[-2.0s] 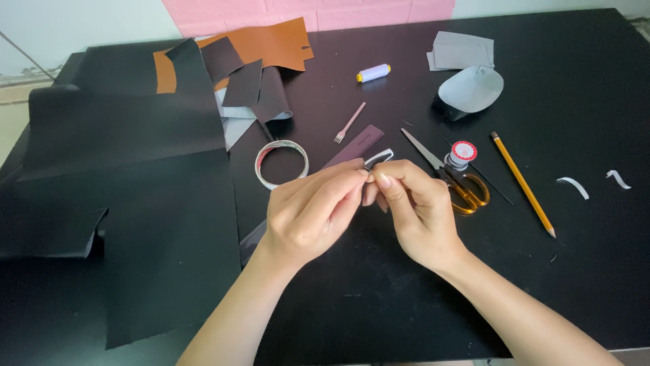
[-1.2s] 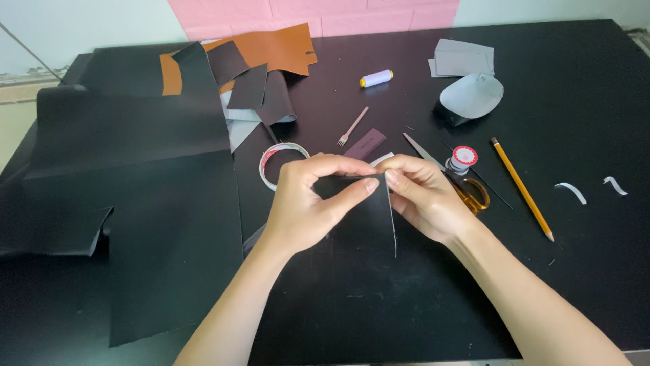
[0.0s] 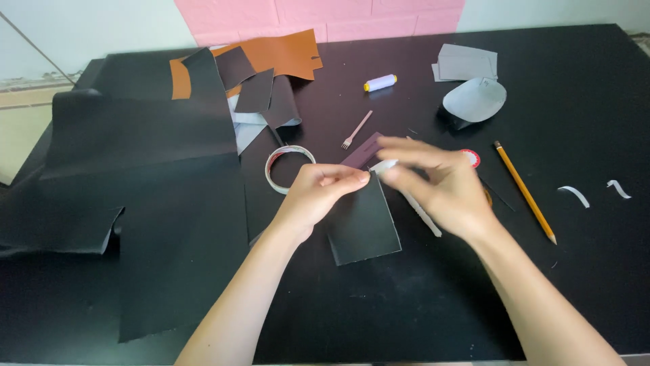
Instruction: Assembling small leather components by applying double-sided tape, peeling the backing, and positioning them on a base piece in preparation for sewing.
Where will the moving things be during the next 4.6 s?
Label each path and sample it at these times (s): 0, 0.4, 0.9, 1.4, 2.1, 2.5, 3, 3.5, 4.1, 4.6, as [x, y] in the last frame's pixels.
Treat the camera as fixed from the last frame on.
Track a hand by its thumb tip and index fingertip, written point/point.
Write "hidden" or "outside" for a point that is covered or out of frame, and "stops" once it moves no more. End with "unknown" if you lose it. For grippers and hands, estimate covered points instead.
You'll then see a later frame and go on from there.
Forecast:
folded black leather piece with grey backing: [364, 219] [365, 229] [350, 228] [316, 213] [299, 200] [335, 221] [347, 226] [358, 232] [358, 222] [353, 214]
sewing needle with dark thread: hidden [373, 172] [424, 140] [494, 100] hidden hidden hidden hidden [395, 173] [386, 167]
left hand: [367, 175]/[369, 175] [372, 188]/[375, 181] [364, 191]/[367, 186] [325, 176]/[333, 177] [307, 162]/[314, 164] [351, 180]/[364, 189] [370, 177]/[383, 194] [368, 197]/[376, 182] [364, 188]/[370, 172] [359, 178]/[360, 165]
right hand: [387, 173]/[377, 157] [381, 171]/[370, 177] [430, 142]/[421, 141] [494, 102]/[493, 120] [531, 99]/[526, 109] [386, 185]/[381, 164] [382, 201]/[373, 197] [374, 204]/[369, 204] [402, 185]/[384, 174] [393, 177]/[392, 190]

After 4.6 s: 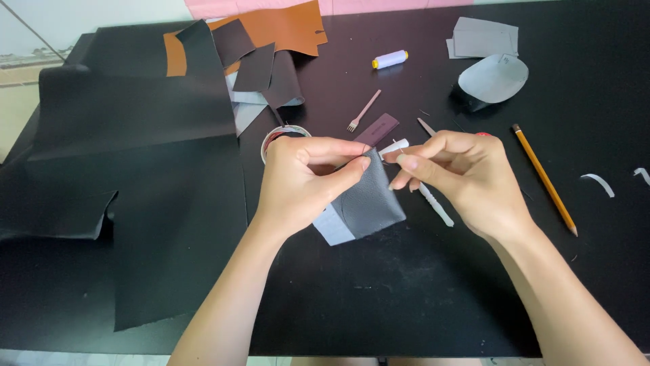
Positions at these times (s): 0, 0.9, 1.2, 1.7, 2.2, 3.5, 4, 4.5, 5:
folded black leather piece with grey backing: [359, 200] [364, 202] [364, 202] [369, 199] [372, 201] [438, 229] [422, 201] [430, 193] [334, 100]
sewing needle with dark thread: [396, 148] [384, 162] [384, 162] [383, 161] [385, 160] [395, 162] [409, 130] [465, 98] [450, 96]
left hand: [367, 161]/[367, 146] [371, 163]/[371, 148] [370, 163]/[372, 152] [373, 164]/[373, 151] [378, 166]/[380, 155] [391, 187]/[385, 191] [368, 171]/[360, 178] [391, 169]/[381, 169] [295, 112]/[290, 110]
right hand: [404, 160]/[402, 174] [396, 177]/[392, 175] [398, 175]/[395, 180] [391, 172]/[388, 178] [392, 168]/[387, 172] [402, 168]/[396, 174] [412, 135]/[409, 142] [471, 97]/[464, 101] [458, 110]/[448, 113]

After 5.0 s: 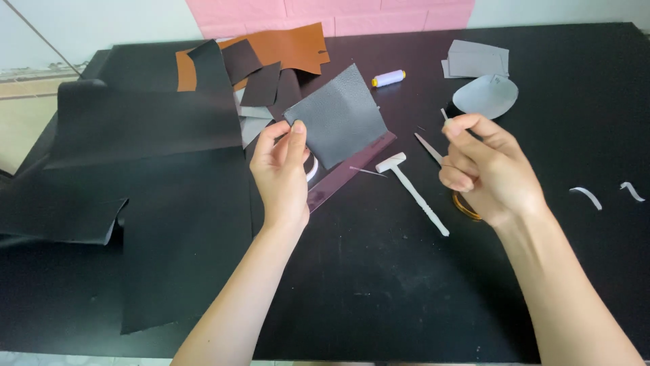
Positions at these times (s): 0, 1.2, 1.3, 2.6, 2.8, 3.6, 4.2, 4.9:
folded black leather piece with grey backing: [337, 117] [387, 159] [395, 169] [409, 178] [409, 178] [410, 177] [365, 151] [369, 154]
sewing needle with dark thread: [445, 115] [378, 173] [389, 163] [384, 169] [385, 169] [387, 169] hidden hidden
left hand: [301, 128]/[296, 126] [350, 154]/[345, 144] [365, 163]/[359, 155] [381, 181]/[377, 171] [382, 178]/[376, 168] [380, 177]/[377, 172] [380, 178]/[386, 173] [383, 191]/[382, 185]
right hand: [452, 128]/[442, 131] [393, 188]/[381, 192] [401, 174]/[391, 177] [397, 179]/[395, 188] [396, 179]/[395, 187] [400, 175]/[396, 182] [388, 177]/[371, 181] [396, 188]/[386, 202]

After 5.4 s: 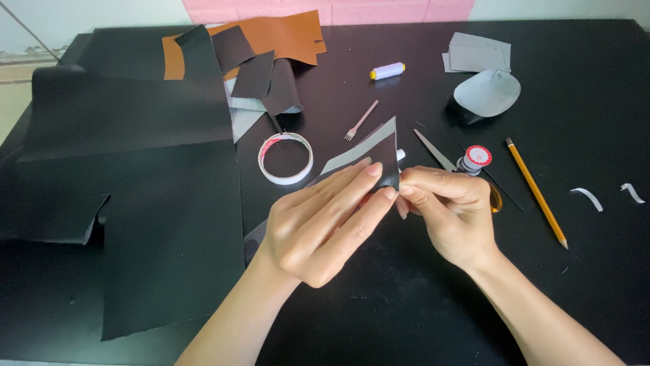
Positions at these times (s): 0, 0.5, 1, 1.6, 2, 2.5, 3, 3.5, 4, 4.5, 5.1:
folded black leather piece with grey backing: [371, 156] [370, 153] [372, 156] [380, 165] [366, 182] [392, 219] [358, 240] [360, 231] [353, 202] [368, 233] [384, 236]
left hand: [389, 191]/[386, 190] [393, 193]/[387, 189] [387, 186]/[386, 185] [397, 185]/[394, 186] [390, 193]/[376, 169] [385, 177]/[383, 185] [386, 184]/[386, 182] [378, 174]/[377, 177] [351, 149]/[346, 151] [378, 176]/[374, 176] [379, 187]/[378, 190]
right hand: [405, 190]/[392, 181] [402, 187]/[388, 187] [396, 188]/[383, 206] [399, 187]/[389, 214] [412, 178]/[394, 182] [394, 170]/[382, 170] [388, 187]/[378, 189] [396, 170]/[382, 173] [383, 180]/[377, 184] [385, 180]/[381, 166] [386, 180]/[380, 165]

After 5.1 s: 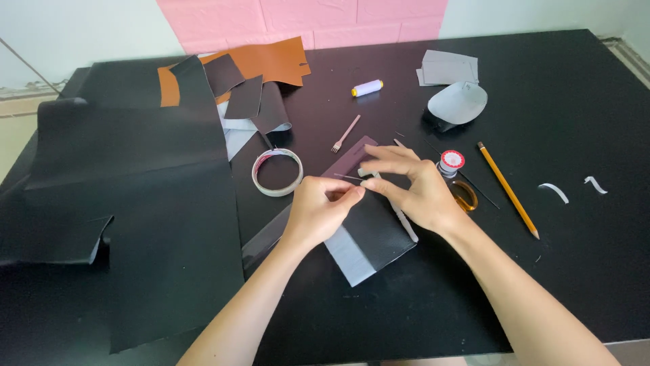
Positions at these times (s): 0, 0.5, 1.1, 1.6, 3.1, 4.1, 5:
folded black leather piece with grey backing: [370, 234] [371, 235] [319, 203] [312, 192] [358, 223] [363, 230] [354, 205]
sewing needle with dark thread: hidden [435, 125] [519, 98] [513, 100] hidden [374, 175] [393, 149]
left hand: [362, 190]/[362, 193] [365, 188]/[364, 189] [313, 157]/[313, 162] [306, 152]/[307, 152] [360, 178]/[361, 178] [363, 187]/[368, 185] [350, 170]/[351, 158]
right hand: [367, 183]/[360, 170] [419, 133]/[406, 141] [516, 99]/[500, 105] [509, 102]/[496, 105] [374, 182]/[380, 174] [377, 182]/[366, 178] [395, 161]/[375, 157]

